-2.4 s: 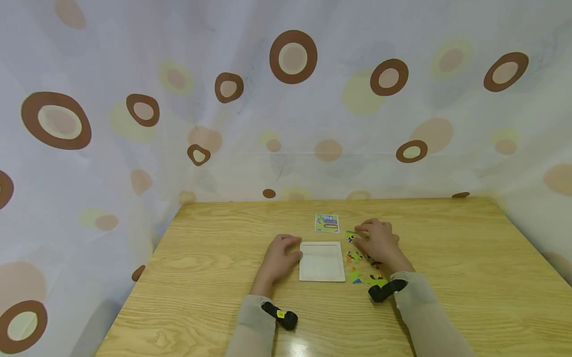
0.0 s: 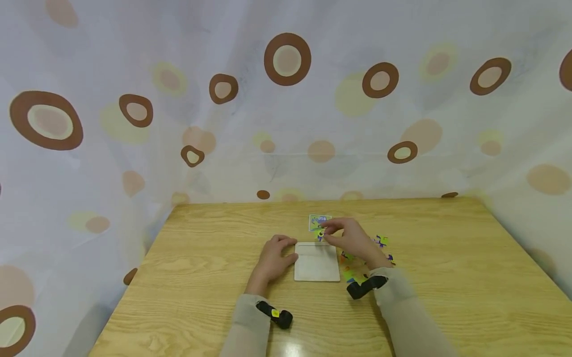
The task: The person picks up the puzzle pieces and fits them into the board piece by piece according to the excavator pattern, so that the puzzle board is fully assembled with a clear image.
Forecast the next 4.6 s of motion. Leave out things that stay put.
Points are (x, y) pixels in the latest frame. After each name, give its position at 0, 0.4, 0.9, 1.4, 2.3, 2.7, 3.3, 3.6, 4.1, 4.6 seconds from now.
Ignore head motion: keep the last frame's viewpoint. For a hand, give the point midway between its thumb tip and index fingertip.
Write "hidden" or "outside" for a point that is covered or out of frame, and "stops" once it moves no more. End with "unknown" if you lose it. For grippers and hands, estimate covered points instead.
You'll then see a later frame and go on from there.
green corner puzzle piece with dark excavator arm: (319, 235) (315, 239) (308, 244) (304, 251) stops
right hand: (326, 229) (323, 232) (316, 240) (313, 245) (310, 247) (311, 248) (312, 248) (314, 242) (326, 236) (340, 231)

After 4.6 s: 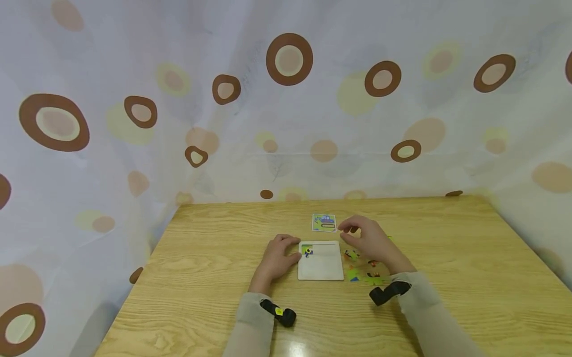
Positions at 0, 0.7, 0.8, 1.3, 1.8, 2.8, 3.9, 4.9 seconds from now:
right hand: (343, 230) (362, 226) (362, 227) (368, 228) (373, 231) stops

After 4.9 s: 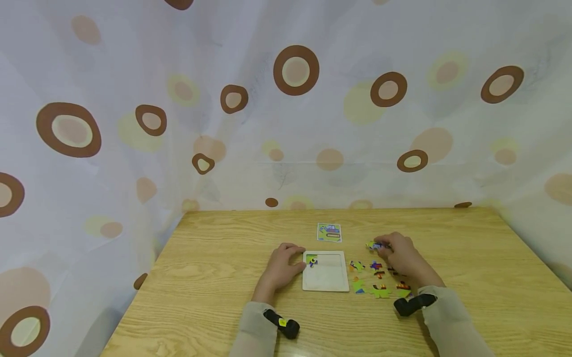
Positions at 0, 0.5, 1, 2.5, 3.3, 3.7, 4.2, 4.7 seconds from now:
puzzle piece with blue excavator cab: (375, 246) (372, 241) (363, 237) (328, 244) (326, 257) stops
right hand: (379, 242) (375, 237) (367, 233) (333, 242) (331, 254) stops

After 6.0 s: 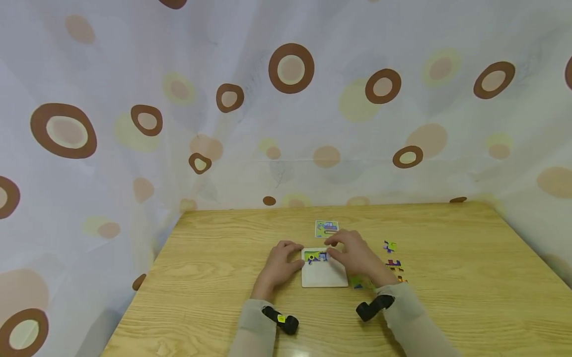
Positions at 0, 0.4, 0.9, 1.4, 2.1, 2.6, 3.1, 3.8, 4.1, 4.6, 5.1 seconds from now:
green corner puzzle piece with purple edge: (390, 246) (390, 246) (390, 246) (390, 246) (390, 246) (390, 244) (390, 246) (388, 243) (380, 240) (371, 238) (356, 235)
right hand: (331, 245) (340, 241) (360, 235) (375, 235) (385, 239) (388, 240) (388, 244) (386, 240) (380, 238) (371, 235) (358, 234)

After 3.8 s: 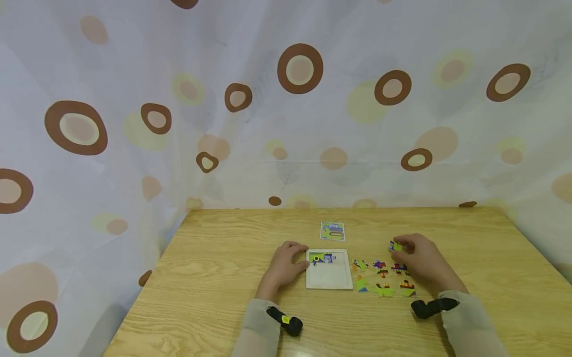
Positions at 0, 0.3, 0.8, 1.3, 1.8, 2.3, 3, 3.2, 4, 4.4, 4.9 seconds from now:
green corner puzzle piece with purple edge: (395, 247) (387, 244) (377, 241) (363, 238) (349, 238) (340, 245) (339, 256) stops
right hand: (393, 244) (387, 241) (378, 238) (365, 237) (352, 237) (344, 244) (341, 254) (341, 254) (340, 258) (340, 258) (345, 251)

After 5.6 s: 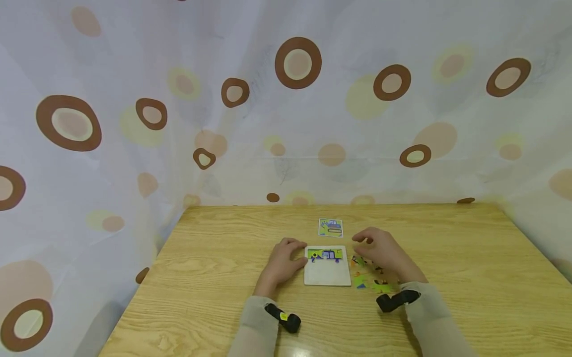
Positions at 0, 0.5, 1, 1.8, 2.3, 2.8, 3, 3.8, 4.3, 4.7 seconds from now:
green and orange puzzle piece: (358, 261) (358, 261) (358, 261) (358, 259) (350, 253) (340, 250) (336, 250) (319, 259) (316, 263) (315, 264)
right hand: (357, 241) (361, 247) (360, 256) (360, 255) (352, 250) (342, 247) (338, 247) (325, 258) (321, 263) (319, 262)

